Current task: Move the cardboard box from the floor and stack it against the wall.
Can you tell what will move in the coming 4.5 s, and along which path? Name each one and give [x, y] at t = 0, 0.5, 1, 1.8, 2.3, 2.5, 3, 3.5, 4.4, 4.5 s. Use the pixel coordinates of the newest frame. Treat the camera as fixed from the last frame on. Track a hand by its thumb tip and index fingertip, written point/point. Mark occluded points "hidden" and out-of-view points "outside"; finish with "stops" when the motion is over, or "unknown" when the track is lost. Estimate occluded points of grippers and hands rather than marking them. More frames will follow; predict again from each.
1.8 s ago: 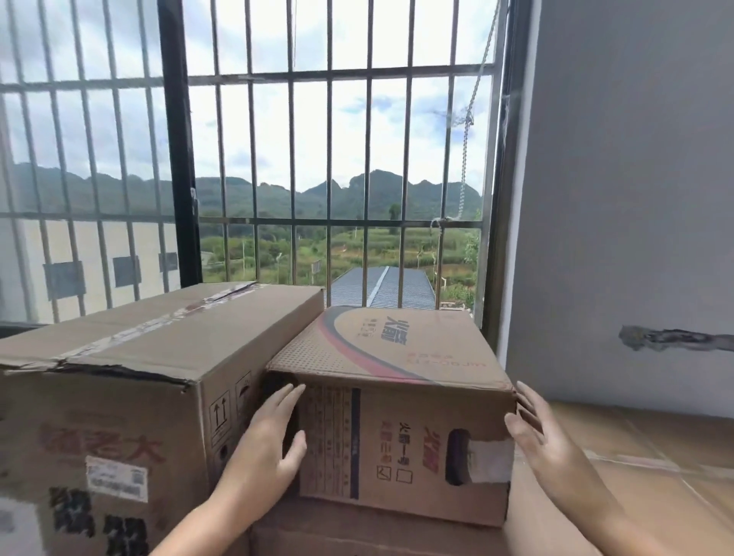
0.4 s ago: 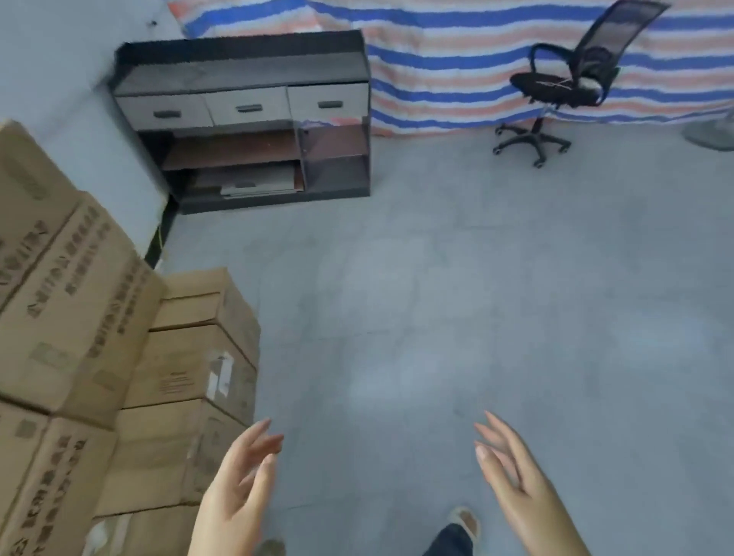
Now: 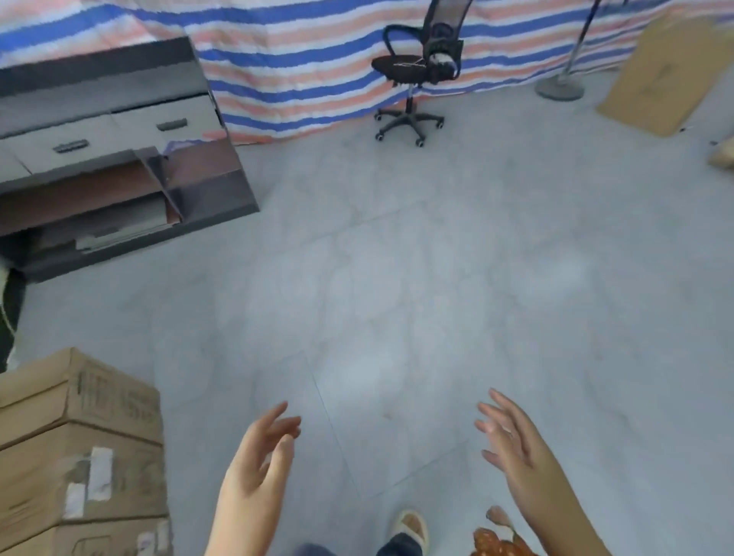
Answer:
left hand: [283, 441]/[293, 409] [382, 268]/[394, 247] [432, 134]/[442, 121] [547, 78]/[556, 68] [578, 23]/[587, 14] [586, 21]/[595, 13] outside outside outside outside
right hand: [484, 422]/[483, 393] [544, 308]/[546, 292] [559, 161]/[563, 157] [640, 99]/[644, 89] [657, 41]/[660, 35] [661, 44]/[664, 36] [711, 6]/outside outside outside outside

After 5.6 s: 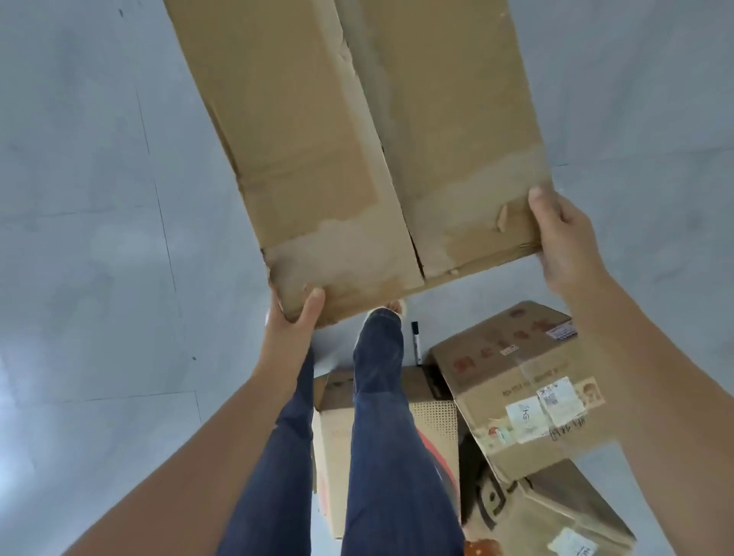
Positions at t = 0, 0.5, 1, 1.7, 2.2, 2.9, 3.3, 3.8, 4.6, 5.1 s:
tall plain cardboard box: [373, 143] [224, 99] outside outside outside outside outside outside outside outside
left hand: [318, 284]/[300, 271] [23, 279]/[32, 276] outside unknown
right hand: [527, 189]/[508, 203] [368, 76]/[337, 42] outside unknown

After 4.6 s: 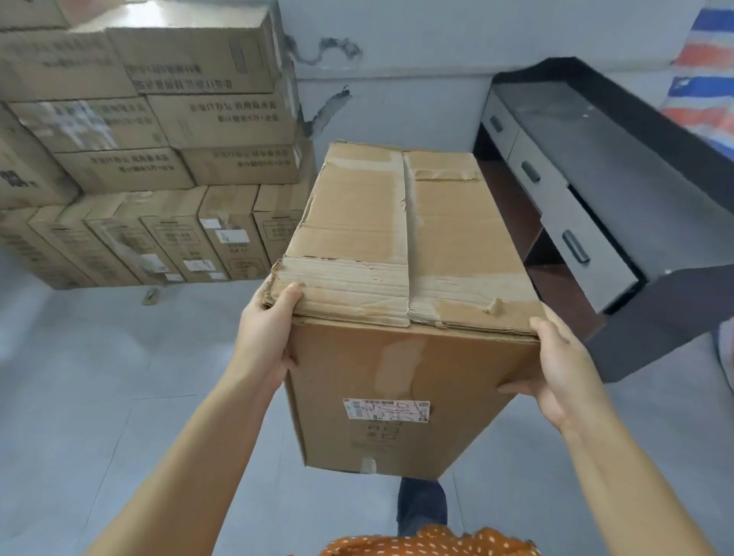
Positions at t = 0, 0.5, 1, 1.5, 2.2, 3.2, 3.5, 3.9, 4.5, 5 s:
tall plain cardboard box: [401, 307] [384, 237] [358, 180] [358, 168] [350, 185] [349, 182] [349, 182] [349, 182] [349, 182] hidden
left hand: [293, 282]/[292, 273] [307, 166]/[302, 160] [281, 100]/[281, 96] [298, 101]/[297, 95] [308, 174]/[309, 185] [303, 125]/[301, 126] [302, 82]/[306, 80] [306, 69]/[316, 69] [300, 118]/[311, 119] [150, 272]/[132, 277]
right hand: [532, 321]/[519, 294] [462, 172]/[455, 162] [399, 115]/[390, 103] [393, 105]/[390, 99] [379, 174]/[375, 170] [368, 127]/[372, 124] [369, 91]/[374, 87] [362, 100]/[375, 98] [257, 177]/[275, 181] outside

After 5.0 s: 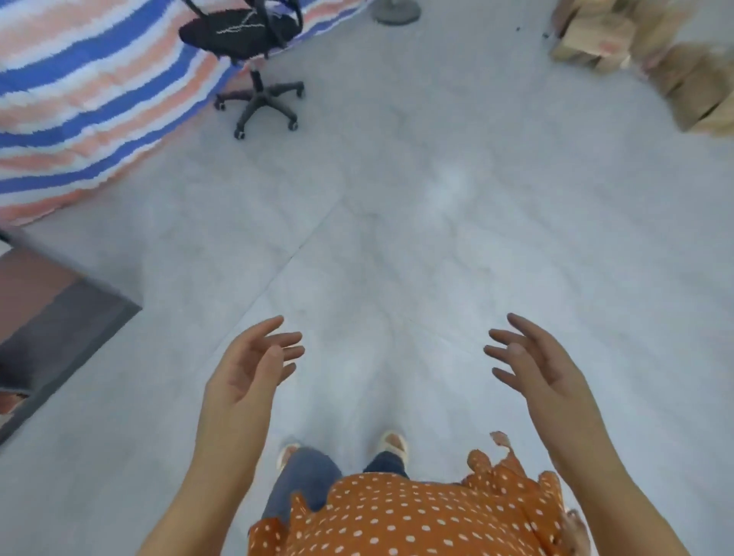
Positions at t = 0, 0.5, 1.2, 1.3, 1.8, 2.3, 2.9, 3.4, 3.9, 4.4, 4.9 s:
SF Express cardboard box with brown tape: [705, 97] [705, 97] [705, 97] [705, 97] [705, 97] [705, 97] [705, 97] [705, 97] [705, 97] outside outside
left hand: [273, 341]/[288, 322] [449, 185]/[463, 172] [523, 35]/[542, 23] [550, 25]/[565, 15] outside outside outside outside outside [720, 50]/[713, 55] [731, 41]/[720, 49]
right hand: [511, 344]/[508, 315] [618, 288]/[618, 266] [667, 111]/[669, 98] [690, 98]/[691, 86] outside outside outside outside outside outside outside

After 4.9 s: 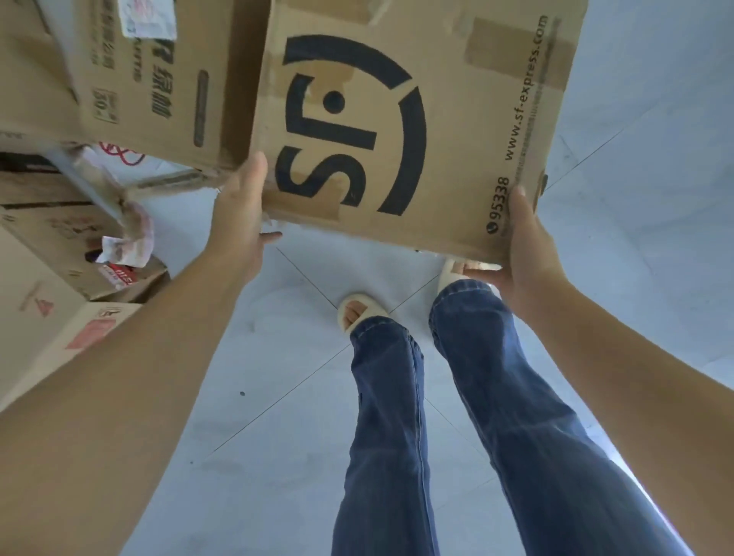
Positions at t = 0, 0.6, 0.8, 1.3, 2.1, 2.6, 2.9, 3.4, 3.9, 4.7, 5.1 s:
SF Express cardboard box with brown tape: [411, 120] [294, 189] hidden hidden outside outside outside outside outside outside outside

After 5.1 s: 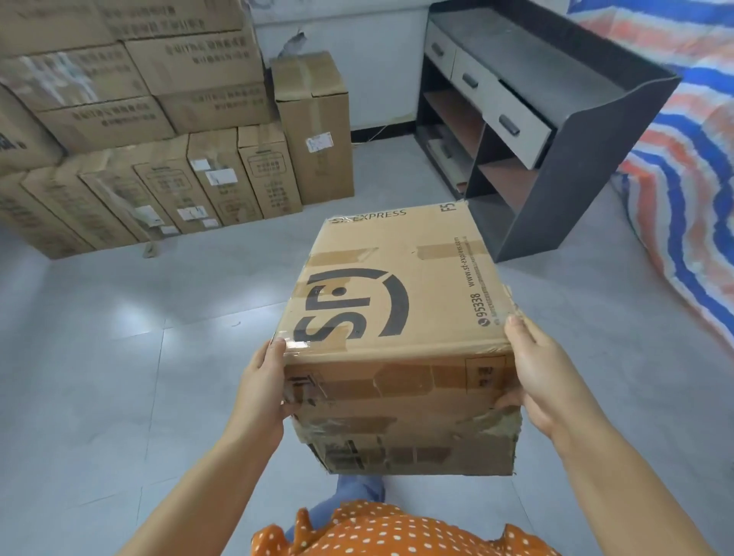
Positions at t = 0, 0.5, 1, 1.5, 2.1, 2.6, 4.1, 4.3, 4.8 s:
SF Express cardboard box with brown tape: [399, 338] [396, 129] [395, 37] outside outside outside outside outside hidden
left hand: [276, 338]/[292, 334] [319, 161]/[331, 156] [336, 83]/[341, 81] [280, 7]/[287, 3] outside [248, 7]/[246, 14] [293, 27]/[299, 20] [328, 33]/[337, 35] [407, 81]/[420, 85]
right hand: [513, 311]/[493, 297] [472, 129]/[461, 130] [439, 33]/[432, 39] outside outside [318, 3]/[319, 12] [352, 33]/[364, 30] [378, 57]/[394, 51] [378, 125]/[401, 136]

